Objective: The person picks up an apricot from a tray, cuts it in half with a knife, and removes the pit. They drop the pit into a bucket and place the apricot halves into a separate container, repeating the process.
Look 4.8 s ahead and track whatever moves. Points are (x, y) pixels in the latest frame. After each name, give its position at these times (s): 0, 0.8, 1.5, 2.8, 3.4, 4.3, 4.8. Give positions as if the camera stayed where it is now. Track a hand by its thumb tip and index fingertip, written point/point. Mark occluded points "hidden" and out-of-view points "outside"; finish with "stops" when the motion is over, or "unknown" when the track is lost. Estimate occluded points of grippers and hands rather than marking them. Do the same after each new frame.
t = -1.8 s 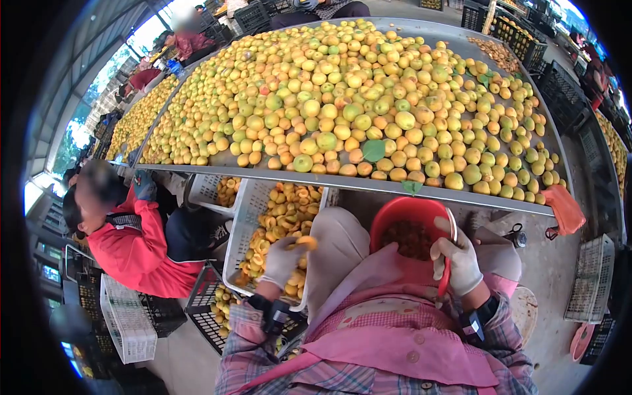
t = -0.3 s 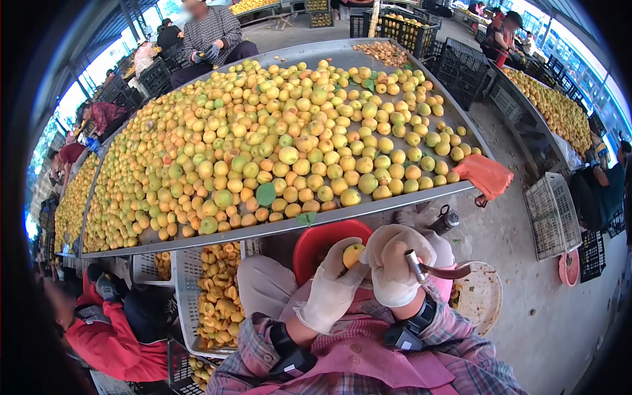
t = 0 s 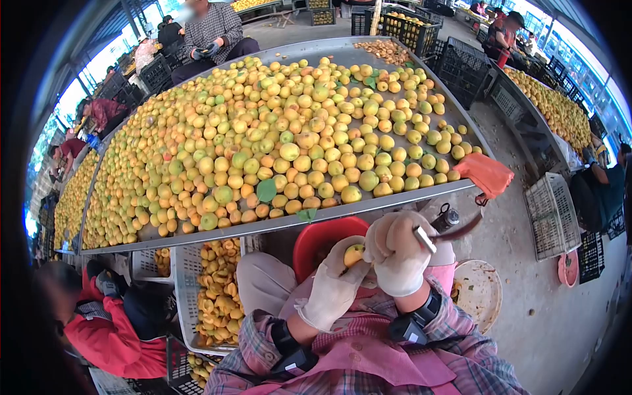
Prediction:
red-handled pitting knife: (415, 238) (418, 215) (412, 222) (408, 246) (399, 174) (378, 176) (389, 195)
orange-yellow apricot: (354, 256) (357, 262) (365, 271) (300, 241) hidden hidden hidden
left hand: (367, 262)/(365, 243) (355, 261)/(362, 242) (359, 261)/(370, 251) (313, 238)/(309, 236) (196, 301)/(195, 300) (224, 266)/(226, 263) (259, 252)/(260, 248)
right hand: (376, 236)/(387, 242) (403, 201)/(400, 232) (403, 208)/(400, 240) (414, 217)/(409, 238) (394, 176)/(397, 171) (385, 178)/(384, 178) (384, 193)/(386, 192)

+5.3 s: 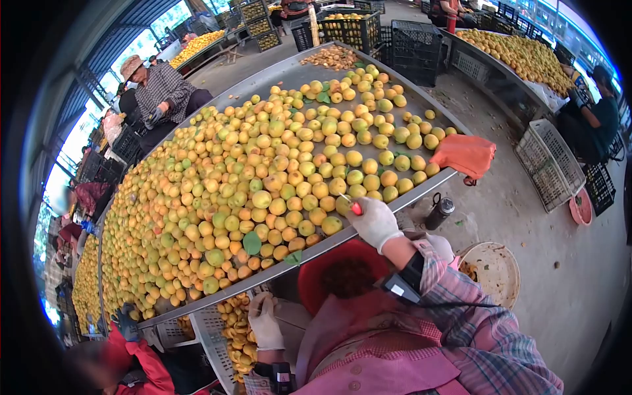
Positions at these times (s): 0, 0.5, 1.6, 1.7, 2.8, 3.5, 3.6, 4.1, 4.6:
red-handled pitting knife: (355, 208) (338, 207) (333, 279) (335, 286) (340, 283) (369, 277) (375, 279) (391, 302) (401, 343)
greenish-yellow apricot: (344, 204) hidden (323, 286) (323, 291) (317, 284) (320, 304) (327, 310) (330, 321) (328, 332)
left hand: (268, 299)/(268, 294) (275, 294)/(275, 288) (322, 305)/(305, 271) (324, 313)/(307, 277) (322, 302)/(311, 274) (323, 327)/(324, 289) (328, 336)/(331, 295) (301, 349)/(341, 305) (273, 331)/(346, 319)
right hand: (349, 212)/(352, 208) (344, 211)/(342, 203) (316, 306)/(310, 285) (317, 313)/(311, 284) (323, 292)/(318, 282) (360, 248)/(365, 271) (361, 253)/(368, 275) (349, 304)/(363, 315) (386, 352)/(378, 349)

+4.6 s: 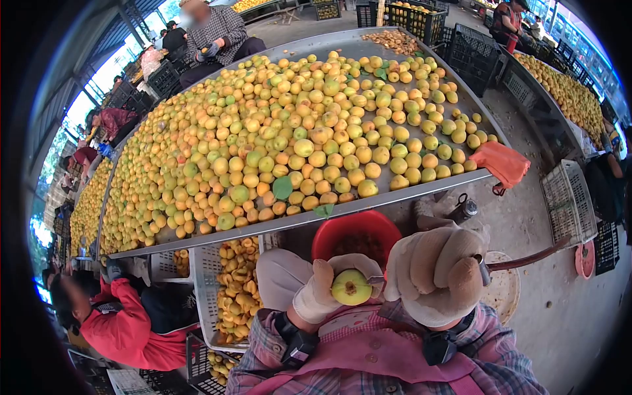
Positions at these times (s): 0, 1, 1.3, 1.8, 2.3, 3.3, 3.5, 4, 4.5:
red-handled pitting knife: (478, 270) (440, 260) (426, 256) (421, 264) (460, 229) (403, 289) (449, 231) (470, 261) (458, 252)
greenish-yellow apricot: (351, 287) (362, 286) (363, 283) (366, 282) (370, 274) (364, 288) (368, 276) (364, 286) (369, 288)
left hand: (311, 264)/(378, 274) (375, 293)/(372, 262) (375, 289)/(372, 261) (378, 287)/(375, 260) (381, 285)/(381, 266) (373, 286)/(378, 266) (378, 281)/(378, 260) (353, 277)/(385, 269) (379, 294)/(377, 263)
right hand: (475, 268)/(442, 284) (384, 279)/(391, 277) (379, 274)/(380, 269) (377, 277)/(379, 269) (457, 215)/(445, 248) (365, 289)/(382, 292) (418, 235)/(416, 255) (470, 256)/(440, 283) (429, 254)/(429, 278)

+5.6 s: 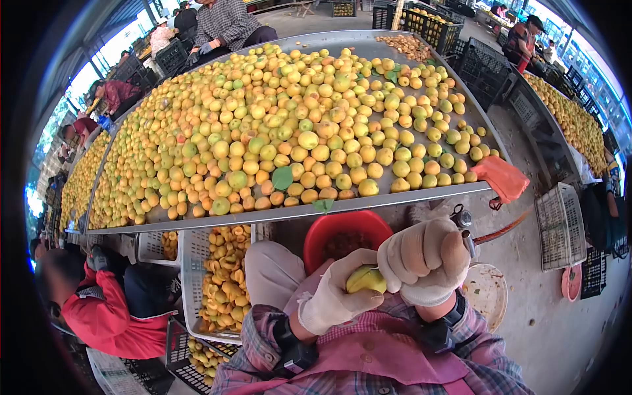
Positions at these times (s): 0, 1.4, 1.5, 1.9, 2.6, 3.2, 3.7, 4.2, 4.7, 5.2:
red-handled pitting knife: (462, 243) (389, 333) (382, 327) (381, 302) (436, 256) (442, 254) (424, 288) (455, 225) (397, 234) (407, 228)
greenish-yellow apricot: (366, 281) (338, 291) (338, 291) (346, 282) (369, 291) (356, 287) (359, 282) (372, 257) (371, 246) (386, 240)
left hand: (382, 299)/(387, 262) (362, 299)/(356, 266) (358, 298)/(355, 265) (359, 283)/(364, 262) (376, 325)/(382, 266) (373, 305)/(371, 267) (371, 289)/(373, 267) (379, 273)/(374, 231) (386, 272)/(382, 222) (396, 252)/(401, 224)
right hand: (466, 237)/(436, 267) (337, 329)/(349, 325) (334, 326)/(346, 322) (341, 306)/(347, 301) (463, 220)/(431, 257) (434, 229)/(406, 269) (387, 268)/(381, 283) (473, 199)/(448, 225) (380, 235)/(367, 240) (394, 224)/(380, 239)

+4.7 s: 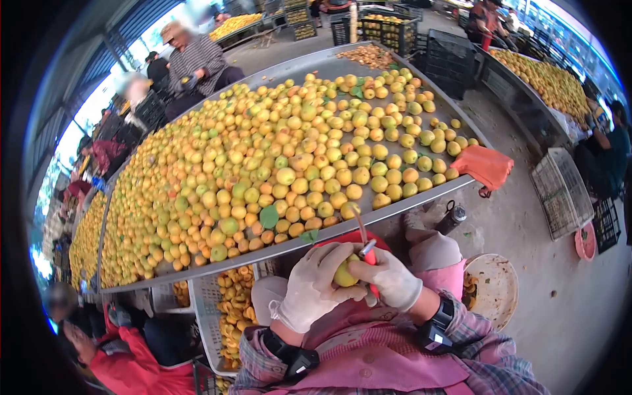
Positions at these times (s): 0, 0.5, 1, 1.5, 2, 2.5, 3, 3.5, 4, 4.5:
red-handled pitting knife: (369, 257) (383, 247) (387, 257) (406, 216) (453, 162) (452, 144) (449, 134) (393, 84) (365, 79) (379, 75)
greenish-yellow apricot: (347, 272) (363, 263) (363, 262) (394, 221) (447, 167) (447, 148) hidden hidden hidden hidden
left hand: (366, 292)/(352, 248) (376, 271)/(374, 246) (381, 281)/(375, 240) (329, 247)/(322, 230) (277, 219)/(276, 217) (283, 219)/(279, 218) (286, 221)/(282, 219) (277, 214)/(272, 208) stops
right hand: (352, 261)/(344, 266) (367, 246)/(358, 262) (369, 274)/(361, 246) (389, 228)/(391, 217) (441, 169)/(451, 162) (444, 151)/(453, 142) (442, 138)/(447, 134) (388, 88)/(393, 87) (365, 82)/(369, 80) (370, 79)/(372, 84)

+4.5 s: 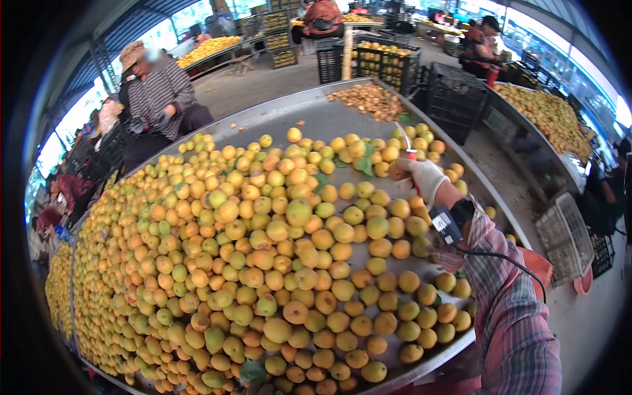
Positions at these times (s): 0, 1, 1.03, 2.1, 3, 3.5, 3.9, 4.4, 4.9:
red-handled pitting knife: (412, 156) (536, 385) (536, 385) (525, 381) (519, 372) (511, 368) (473, 388) outside outside
brown rotten apricot: (398, 171) (531, 381) (530, 381) (515, 383) hidden hidden hidden hidden hidden
left hand: (278, 392)/(270, 386) outside/(275, 392) outside/(275, 392) (279, 394)/(273, 391) outside (270, 392)/(266, 391) (273, 394)/(267, 392) outside outside
right hand: (398, 162)/(398, 169) (539, 378)/(532, 379) (539, 377)/(532, 379) (521, 379)/(516, 380) (512, 375)/(510, 373) (513, 357)/(501, 361) (494, 364)/(472, 379) (519, 394)/outside (446, 380)/(421, 388)

